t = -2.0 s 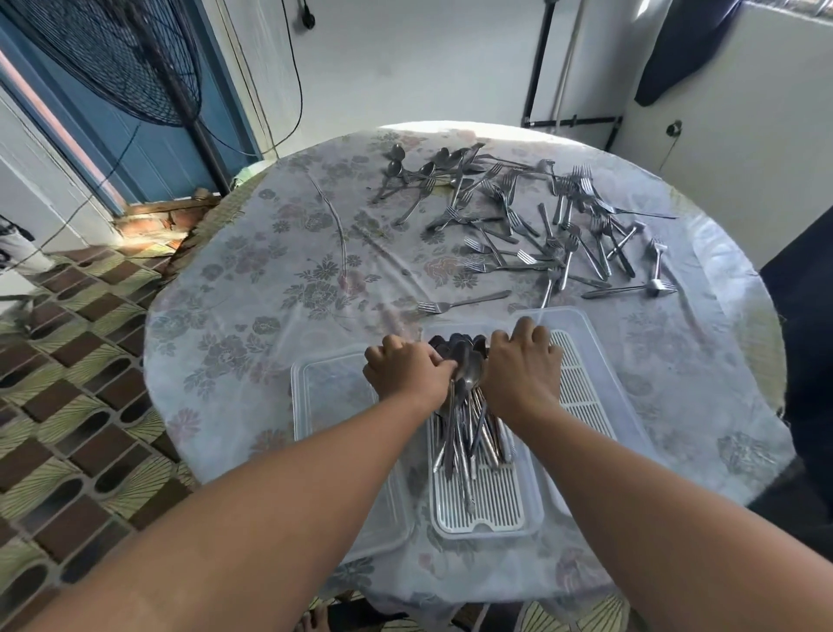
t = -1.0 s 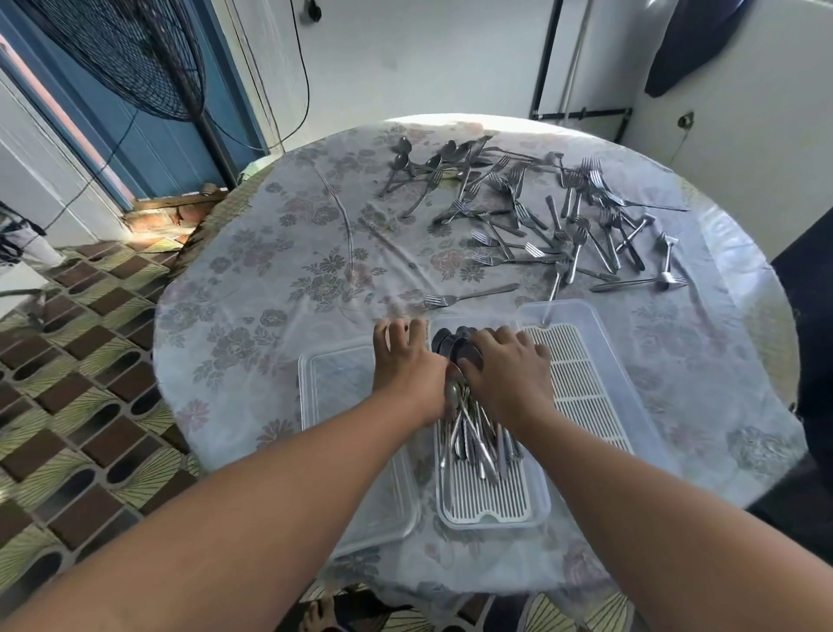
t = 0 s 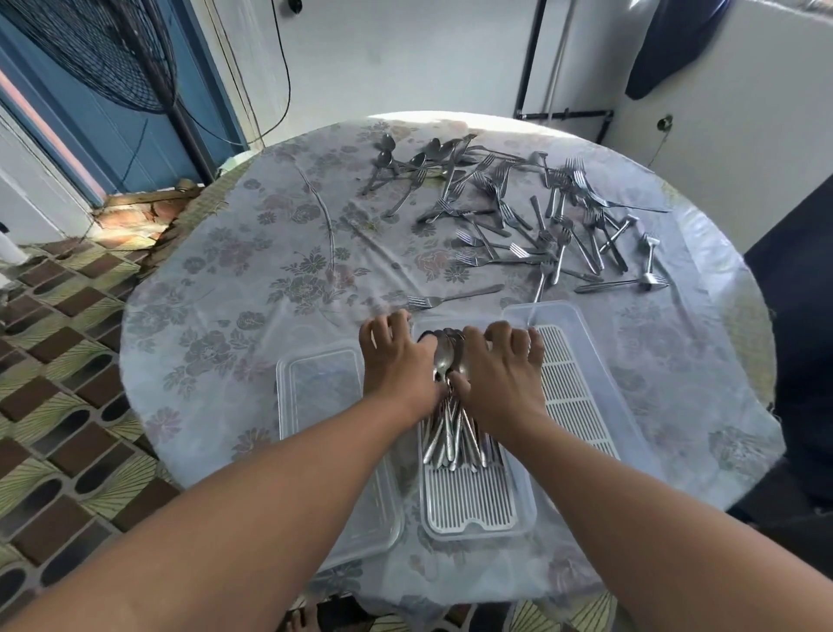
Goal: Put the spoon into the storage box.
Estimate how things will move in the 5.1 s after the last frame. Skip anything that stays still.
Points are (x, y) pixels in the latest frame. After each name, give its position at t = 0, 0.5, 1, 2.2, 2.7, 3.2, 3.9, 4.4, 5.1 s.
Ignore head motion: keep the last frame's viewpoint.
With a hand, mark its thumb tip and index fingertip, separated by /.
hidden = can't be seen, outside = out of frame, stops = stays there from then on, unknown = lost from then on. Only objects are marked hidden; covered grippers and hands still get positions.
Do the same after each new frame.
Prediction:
large bundle of steel spoons: (450, 407) (454, 407) (465, 395) stops
handful of steel spoons: hidden hidden hidden (347, 129) (379, 146) (379, 134) (404, 135) (402, 150) (376, 142)
handful of steel spoons: hidden hidden hidden hidden hidden (377, 167) (426, 165) (430, 168) (424, 149)
left hand: (455, 379)/(429, 350) (452, 363)/(432, 349) (396, 281)/(395, 291) (345, 162)/(347, 166) (386, 175)/(381, 172) (380, 140)/(371, 144) (404, 150)/(404, 147) (407, 163)/(403, 168) (379, 158)/(386, 160)
right hand: (453, 376)/(469, 338) (458, 365)/(459, 333) (416, 273)/(427, 267) (355, 170)/(354, 173) (388, 169)/(397, 174) (373, 178)/(371, 180) (413, 168)/(425, 173) (419, 175)/(427, 180) (414, 156)/(407, 173)

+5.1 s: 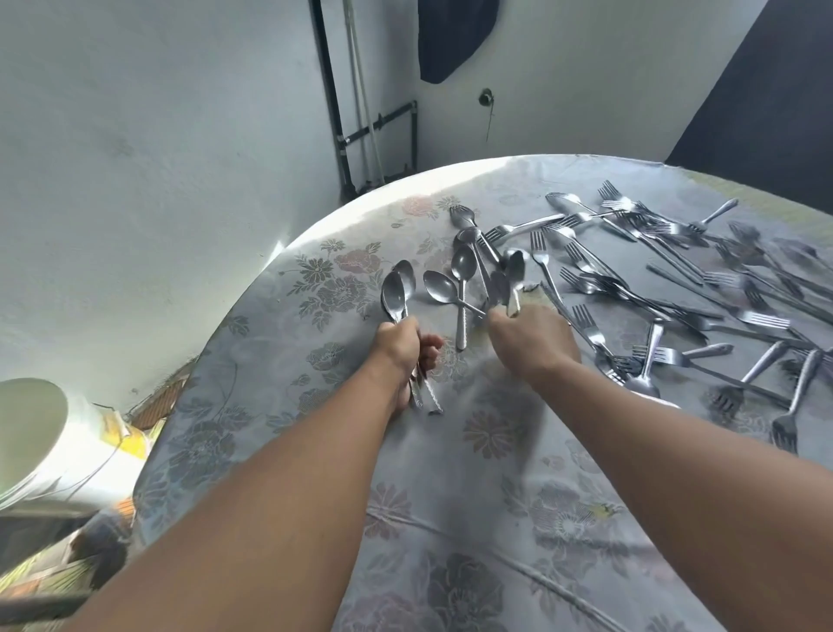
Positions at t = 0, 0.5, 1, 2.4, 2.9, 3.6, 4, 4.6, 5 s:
handful of steel spoons: (405, 326) (414, 318) (449, 311) outside outside outside outside outside outside
handful of steel spoons: (510, 293) (481, 308) (507, 292) outside outside outside outside outside outside
left hand: (413, 344)/(428, 339) (452, 319)/(436, 331) (449, 336)/(438, 335) outside outside outside outside outside outside
right hand: (493, 310)/(505, 346) (487, 327)/(504, 324) (536, 332)/(528, 309) outside outside outside outside outside outside

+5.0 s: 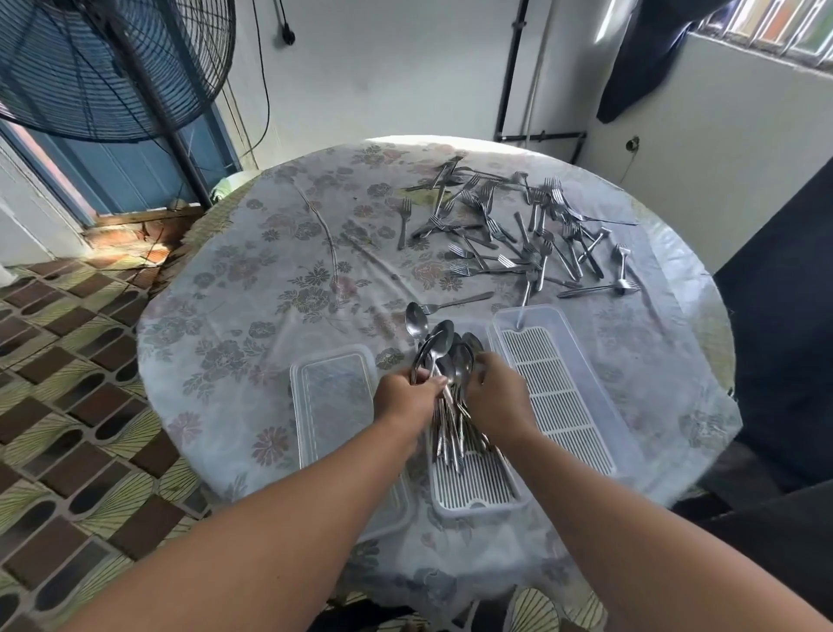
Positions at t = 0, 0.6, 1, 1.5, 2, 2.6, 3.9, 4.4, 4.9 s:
handful of steel spoons: (427, 362) (418, 353) (419, 352) (418, 351) (440, 353) (452, 355) hidden hidden hidden
left hand: (441, 375)/(435, 386) (432, 370)/(430, 380) (434, 366)/(428, 375) (433, 366)/(424, 368) (471, 367)/(459, 374) (447, 354)/(444, 368) (438, 361)/(429, 346) (437, 366)/(440, 343) (455, 373)/(454, 336)
right hand: (473, 372)/(466, 371) (460, 395)/(462, 409) (469, 365)/(466, 359) (469, 330)/(461, 328) (469, 300)/(455, 334) (472, 342)/(472, 345) (459, 371)/(455, 359) (465, 380)/(469, 343) (474, 378)/(492, 353)

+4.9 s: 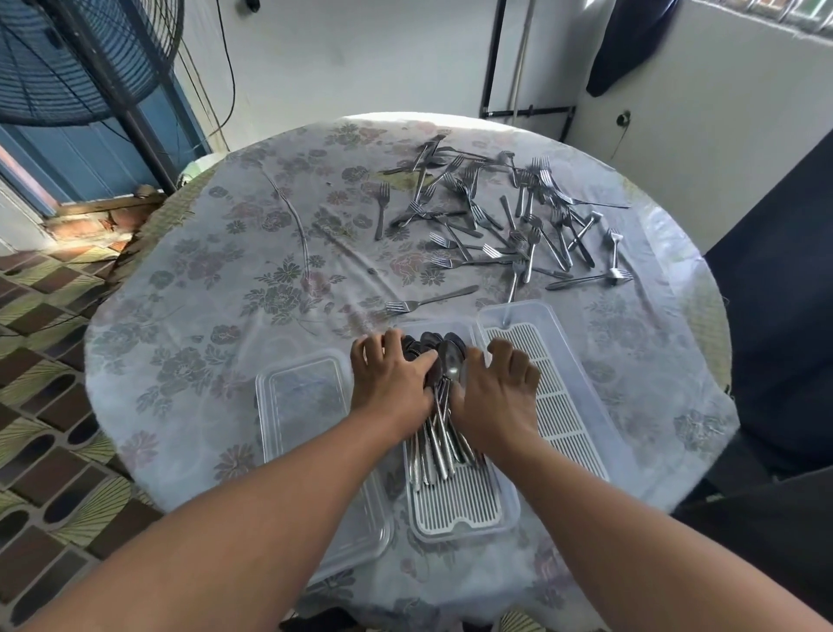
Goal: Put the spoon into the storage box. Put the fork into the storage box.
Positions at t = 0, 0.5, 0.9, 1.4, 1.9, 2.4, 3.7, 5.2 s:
large bundle of steel spoons: (439, 414) (440, 413) (439, 415) (436, 413) (420, 401) stops
left hand: (435, 380)/(434, 340) (449, 392)/(438, 348) (447, 392)/(440, 355) (414, 351)/(411, 337) (448, 323)/(446, 332) (516, 287)/(512, 295) (540, 193)/(539, 200) (434, 163)/(433, 161)
right hand: (456, 385)/(475, 357) (459, 366)/(466, 368) (449, 368)/(460, 368) (434, 348)/(447, 344) (454, 341)/(460, 338) (534, 304)/(527, 302) (557, 194)/(552, 195) (463, 145)/(453, 143)

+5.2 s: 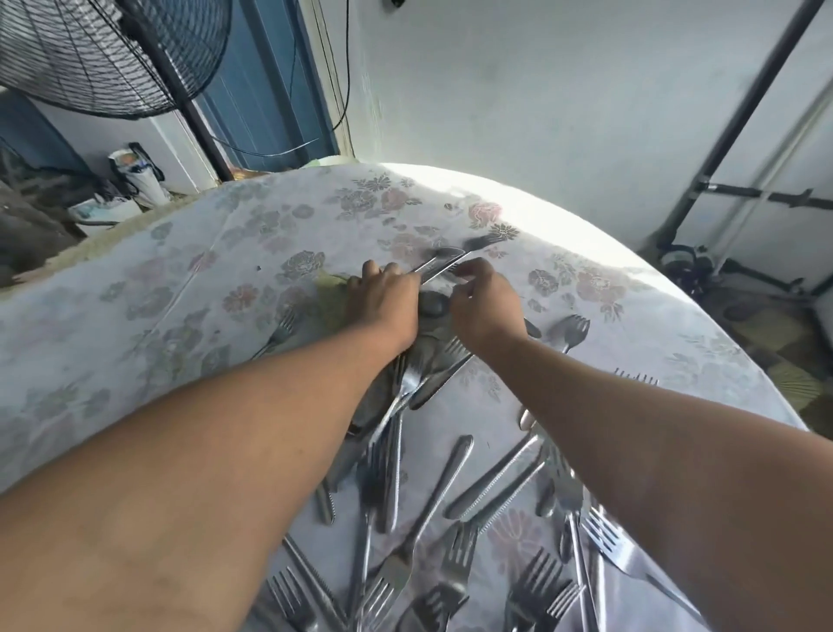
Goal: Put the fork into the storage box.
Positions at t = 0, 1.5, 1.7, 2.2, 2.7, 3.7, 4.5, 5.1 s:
steel spoon: (423, 305) (201, 363) (65, 466) outside outside hidden hidden hidden
steel spoon: (436, 261) (300, 341) (179, 450) outside outside hidden hidden hidden
small steel spoon: hidden hidden hidden hidden hidden hidden (333, 373) (393, 436)
left hand: (399, 298)/(413, 288) (185, 385)/(217, 398) (60, 498)/(78, 535) outside outside (114, 551)/(111, 554) (284, 481)/(272, 441) (290, 445)/(277, 453)
right hand: (466, 286)/(456, 272) (329, 385)/(317, 377) (194, 520)/(214, 483) outside outside (216, 507)/(241, 475) (356, 436)/(354, 438) (373, 465)/(408, 480)

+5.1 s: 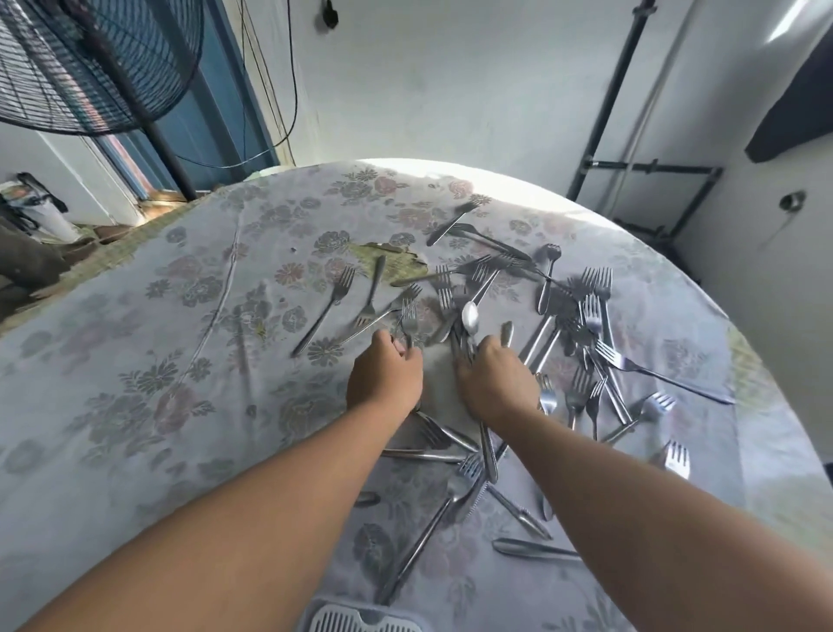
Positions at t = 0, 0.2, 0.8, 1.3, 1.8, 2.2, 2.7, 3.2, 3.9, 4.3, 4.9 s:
small steel spoon: (470, 330) (471, 329) (490, 339) (474, 334) (379, 387) (294, 550) outside outside outside outside outside
bunch of steel forks: (406, 339) (410, 343) (410, 351) (386, 349) (262, 411) (161, 559) outside outside outside outside outside
long steel fork: (471, 384) (470, 365) (479, 390) (465, 395) (341, 477) outside outside outside outside outside outside
left hand: (406, 345)/(396, 354) (429, 371)/(404, 372) (414, 389)/(397, 376) (392, 365)/(388, 374) (296, 429)/(303, 445) (247, 545)/(267, 570) outside outside outside outside outside
right hand: (462, 350)/(484, 358) (464, 353)/(481, 358) (484, 360)/(473, 370) (466, 359)/(456, 372) (374, 418)/(359, 447) (284, 600)/(271, 610) outside outside outside outside outside

